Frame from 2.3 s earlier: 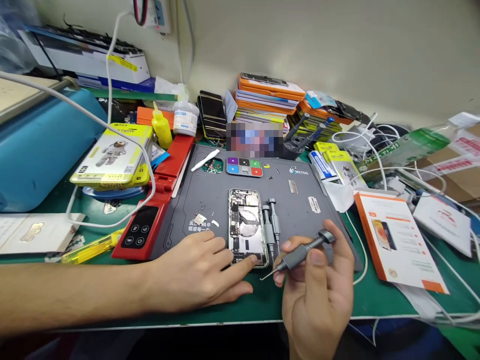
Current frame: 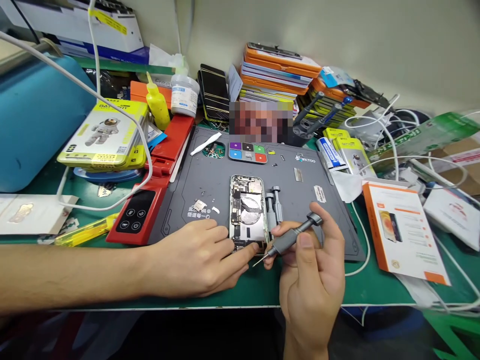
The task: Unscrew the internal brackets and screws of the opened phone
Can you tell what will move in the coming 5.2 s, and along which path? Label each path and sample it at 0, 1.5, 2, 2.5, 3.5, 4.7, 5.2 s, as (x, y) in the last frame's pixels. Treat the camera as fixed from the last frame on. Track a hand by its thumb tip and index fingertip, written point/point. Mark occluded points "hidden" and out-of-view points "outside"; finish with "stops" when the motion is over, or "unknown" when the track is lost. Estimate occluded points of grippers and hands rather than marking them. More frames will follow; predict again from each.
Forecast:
gray precision screwdriver: (291, 237) (286, 251) (282, 250) (277, 254) (279, 253) stops
left hand: (243, 264)/(256, 245) (242, 265)/(244, 254) (240, 265)/(242, 255) stops
right hand: (305, 232)/(313, 206) (297, 262)/(314, 246) (293, 254)/(310, 244) (291, 254)/(300, 252) (283, 248)/(300, 244) (282, 248)/(307, 240) (290, 252)/(305, 241)

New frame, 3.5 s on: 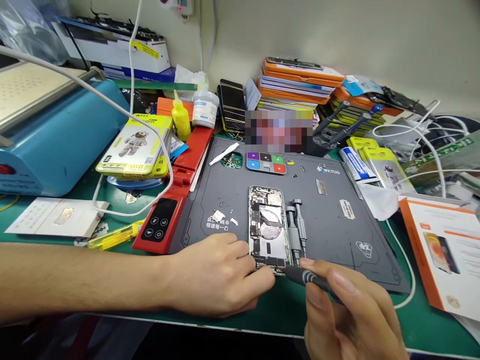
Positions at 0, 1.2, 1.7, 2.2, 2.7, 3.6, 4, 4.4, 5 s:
gray precision screwdriver: (307, 278) (309, 273) (307, 275) (310, 274) (310, 278) (312, 278) (311, 274) (316, 272) (324, 280)
left hand: (258, 285)/(256, 277) (259, 284)/(259, 276) (258, 284)/(259, 276) (260, 283)/(261, 273) (264, 282)/(261, 280) (260, 280)/(263, 281) (258, 283)/(263, 279) (258, 288)/(261, 279) (254, 220)/(233, 206)
right hand: (309, 271)/(337, 272) (309, 272)/(348, 270) (319, 277)/(345, 270) (316, 276)/(351, 270) (312, 282)/(346, 274) (312, 280)/(347, 275) (305, 274)/(348, 273) (307, 271)/(354, 268) (313, 276)/(355, 271)

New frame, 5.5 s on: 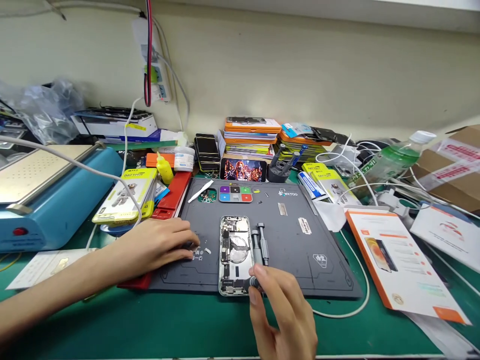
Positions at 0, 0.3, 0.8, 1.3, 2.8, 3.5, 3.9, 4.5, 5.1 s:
gray precision screwdriver: (254, 282) (255, 280) (254, 280) (257, 281) (260, 274) stops
left hand: (194, 250)/(195, 247) (193, 254)/(193, 252) (194, 263)/(201, 260) (217, 283)/(223, 282) (210, 280)/(231, 275) (212, 285)/(229, 274) (213, 282)/(234, 271) (211, 285)/(229, 272) (214, 277)/(233, 267)
right hand: (259, 289)/(258, 269) (259, 286)/(254, 267) (258, 286)/(254, 268) (259, 287)/(261, 268) (265, 280)/(268, 255) (268, 277)/(274, 250) (267, 277)/(274, 251) stops

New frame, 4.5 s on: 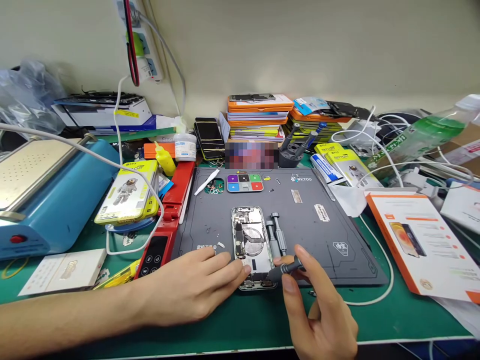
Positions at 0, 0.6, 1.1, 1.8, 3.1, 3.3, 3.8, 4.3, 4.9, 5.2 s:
left hand: (230, 283)/(247, 268) (232, 274)/(251, 263) (228, 271)/(250, 264) (230, 272)/(247, 262) (227, 274)/(247, 263) (227, 273)/(248, 262) (230, 269)/(248, 259) (230, 272)/(247, 261) (228, 275)/(244, 262) (227, 279)/(242, 264)
right hand: (289, 274)/(305, 255) (287, 273)/(306, 254) (286, 272)/(302, 249) (286, 272)/(303, 249) (286, 274)/(306, 251) (286, 271)/(303, 247) (282, 271)/(304, 249) (280, 272)/(302, 247) (281, 272)/(303, 246) (284, 273)/(303, 254)

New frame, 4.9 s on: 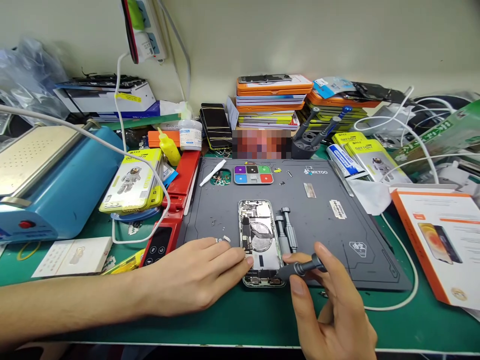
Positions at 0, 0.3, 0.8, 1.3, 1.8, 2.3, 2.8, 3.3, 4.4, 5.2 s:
gray precision screwdriver: (298, 268) (297, 271) (293, 278) (290, 285) (306, 304) (284, 283) (259, 280) (258, 280) hidden hidden
left hand: (234, 272)/(252, 259) (233, 275)/(249, 261) (234, 286)/(251, 263) (234, 286)/(251, 261) (233, 287)/(251, 262) (233, 287)/(250, 262) (233, 284)/(249, 261) (234, 292)/(246, 267) (233, 286)/(248, 263) (233, 305)/(251, 290)
right hand: (292, 273)/(322, 248) (296, 274)/(324, 259) (297, 282)/(321, 276) (298, 290)/(306, 289) (301, 297)/(318, 297) (276, 270)/(271, 259) (259, 269)/(251, 255) (259, 269)/(250, 255) unknown

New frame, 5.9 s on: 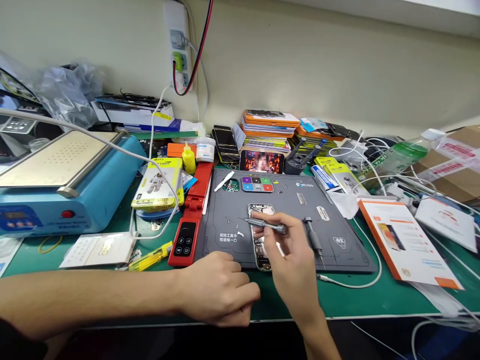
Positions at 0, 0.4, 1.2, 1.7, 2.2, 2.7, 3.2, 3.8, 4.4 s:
gray precision screwdriver: (266, 225) (252, 223) (250, 193) (306, 258) (300, 260) (301, 261) (301, 259) stops
left hand: (253, 302)/(243, 298) (256, 304)/(243, 295) (254, 298)/(246, 295) (268, 279)/(267, 267) (264, 266)/(265, 268) (262, 262)/(272, 265) (261, 259)/(274, 262) (261, 265)/(275, 260) (260, 263)/(281, 262)
right hand: (268, 227)/(266, 217) (253, 228)/(242, 218) (250, 194)/(242, 191) (311, 249)/(320, 232) (302, 255)/(311, 237) (302, 255)/(311, 241) (304, 256)/(311, 242) (305, 255)/(310, 241) (301, 255)/(307, 241)

